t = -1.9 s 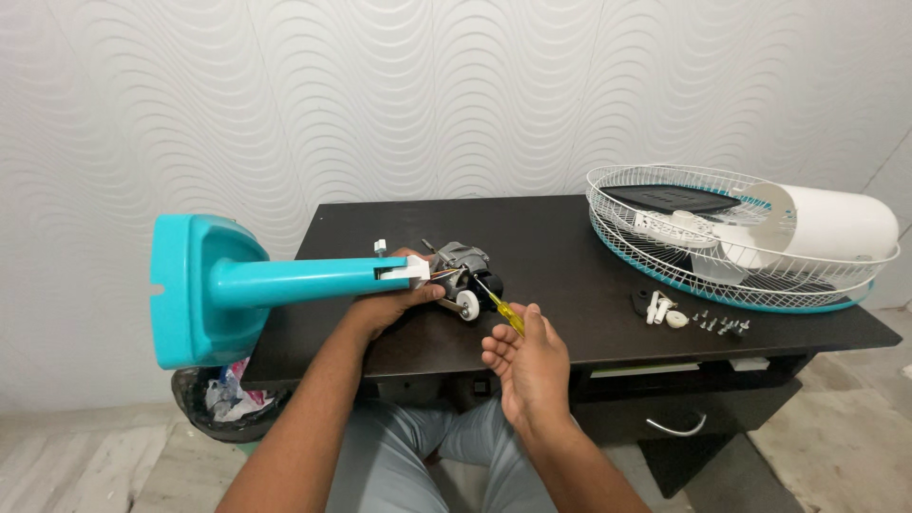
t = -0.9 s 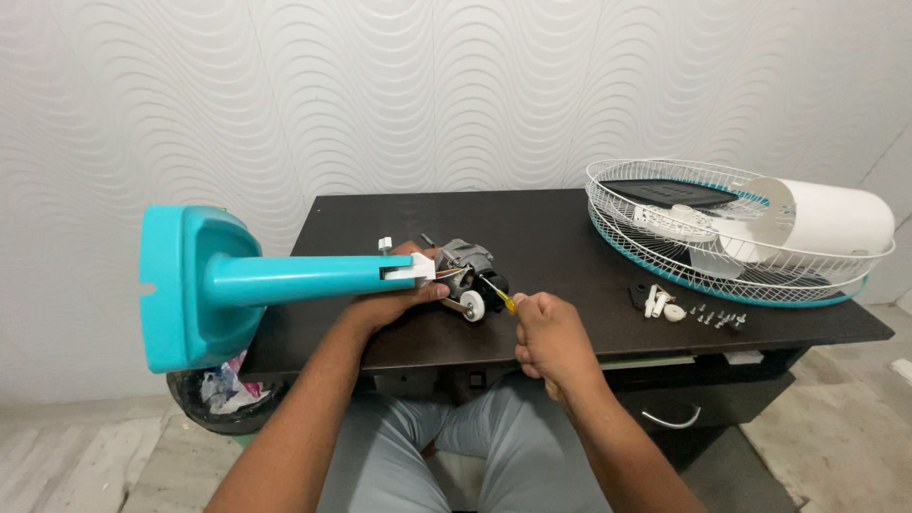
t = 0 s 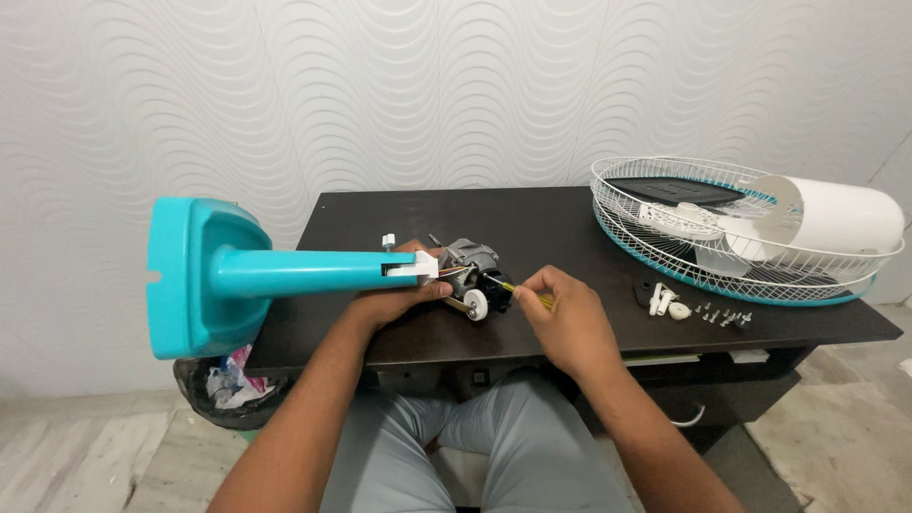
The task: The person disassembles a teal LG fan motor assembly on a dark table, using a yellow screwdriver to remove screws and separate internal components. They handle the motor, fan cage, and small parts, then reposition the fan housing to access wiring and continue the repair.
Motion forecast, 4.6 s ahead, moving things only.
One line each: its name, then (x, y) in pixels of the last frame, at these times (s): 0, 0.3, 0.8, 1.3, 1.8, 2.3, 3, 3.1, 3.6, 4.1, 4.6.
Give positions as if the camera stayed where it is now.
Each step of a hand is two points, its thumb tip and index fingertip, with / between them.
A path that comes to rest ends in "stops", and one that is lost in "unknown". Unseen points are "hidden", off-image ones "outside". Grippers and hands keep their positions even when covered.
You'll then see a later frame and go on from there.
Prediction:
teal fan stand with motor: (264, 274) (262, 272) (262, 270) (260, 294) (289, 347) (297, 344) (303, 339) (303, 340) (311, 348) stops
yellow screwdriver: (517, 291) (513, 293) (498, 286) (515, 306) (507, 303) (486, 294) (484, 291) (483, 290) (480, 287) (490, 296) (506, 292)
left hand: (451, 290)/(443, 265) (450, 289)/(442, 265) (450, 286)/(441, 262) (453, 282)/(434, 249) (457, 270)/(435, 255) (446, 250)/(424, 238) (441, 249)/(416, 234) (440, 252)/(415, 235) (442, 266)/(416, 257) (451, 267)/(429, 260) (448, 266)/(430, 255)
right hand: (517, 292)/(527, 296) (513, 296)/(522, 296) (512, 320)/(499, 299) (510, 319)/(512, 292) (508, 312)/(506, 296) (485, 301)/(488, 285) (481, 302)/(487, 278) (481, 301)/(488, 278) (477, 299)/(489, 294) (483, 295)/(494, 293) (497, 286)/(505, 290)

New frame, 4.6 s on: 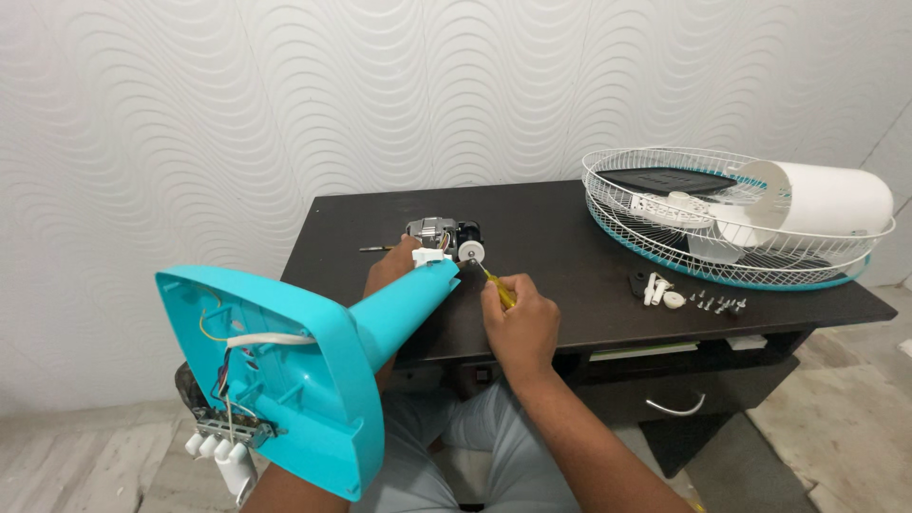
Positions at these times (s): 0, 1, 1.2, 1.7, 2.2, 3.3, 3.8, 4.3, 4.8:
teal fan stand with motor: (306, 355) (338, 332) (330, 336) (385, 284) (451, 244) (458, 246) (458, 248) (451, 260) (452, 265)
yellow screwdriver: (499, 288) (453, 264) (431, 277) (499, 239) (547, 211) hidden hidden (546, 222) (580, 241)
left hand: (441, 264)/(423, 254) (432, 261)/(414, 242) (432, 265)/(410, 232) (413, 286)/(395, 268) (422, 260)/(411, 253) (402, 265)/(395, 265) (397, 263)/(390, 265) (373, 258)/(374, 255) (369, 256)/(372, 258)
right hand: (489, 282)/(498, 286) (424, 323)/(428, 265) (376, 348)/(405, 284) (469, 271)/(472, 257) (535, 244)/(526, 238) (541, 237)/(526, 252) (541, 237)/(523, 248) (532, 244)/(525, 252) (554, 265)/(557, 242)

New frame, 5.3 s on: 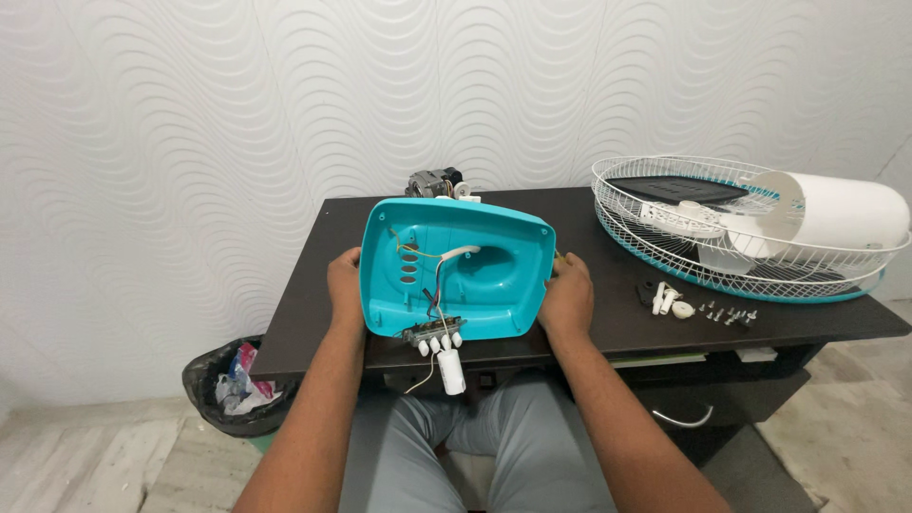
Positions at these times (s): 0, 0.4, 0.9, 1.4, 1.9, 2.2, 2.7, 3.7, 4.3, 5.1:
yellow screwdriver: (557, 258) (550, 280) stops
white cylindrical capacitor: (450, 372) (450, 372) (450, 372) (450, 372) (433, 365) (459, 278) (479, 268) (475, 276) (472, 278) (466, 282)
left hand: (378, 258)/(379, 254) (377, 258)/(382, 256) (381, 261)/(381, 255) (378, 260)/(378, 254) (380, 259)/(379, 257) (380, 259)/(380, 259) (381, 258)/(381, 257) (372, 242)/(383, 259) (373, 243)/(379, 255) (352, 238)/(366, 260)
right hand: (538, 277)/(541, 266) (541, 275)/(540, 272) (577, 260)/(575, 250) (448, 407)/(454, 363) (438, 386)/(419, 347) (453, 281)/(462, 266) (467, 278)/(478, 253) (471, 282)/(482, 256) (469, 286)/(480, 256) (467, 294)/(477, 266)

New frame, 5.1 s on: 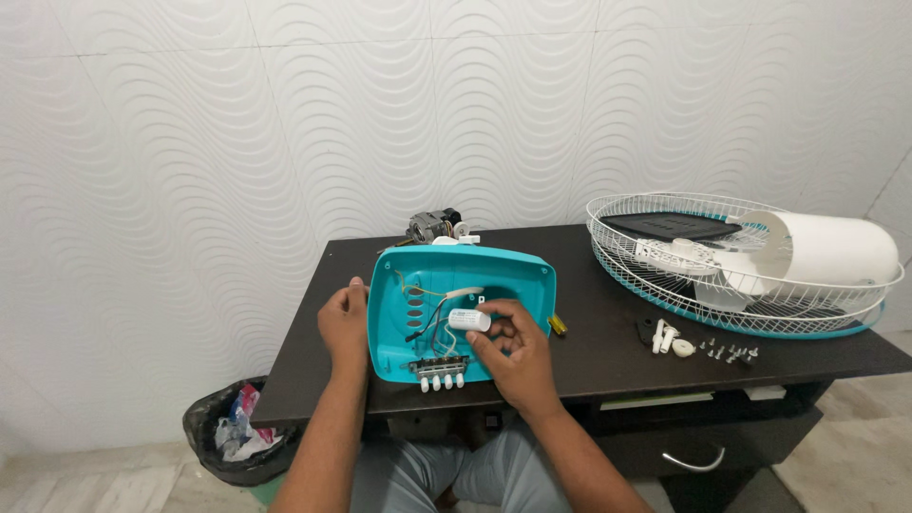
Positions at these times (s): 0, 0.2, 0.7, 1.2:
left hand: (357, 280)/(370, 301) (338, 294)/(347, 302) (470, 333)/(469, 319) (466, 330)/(466, 310)

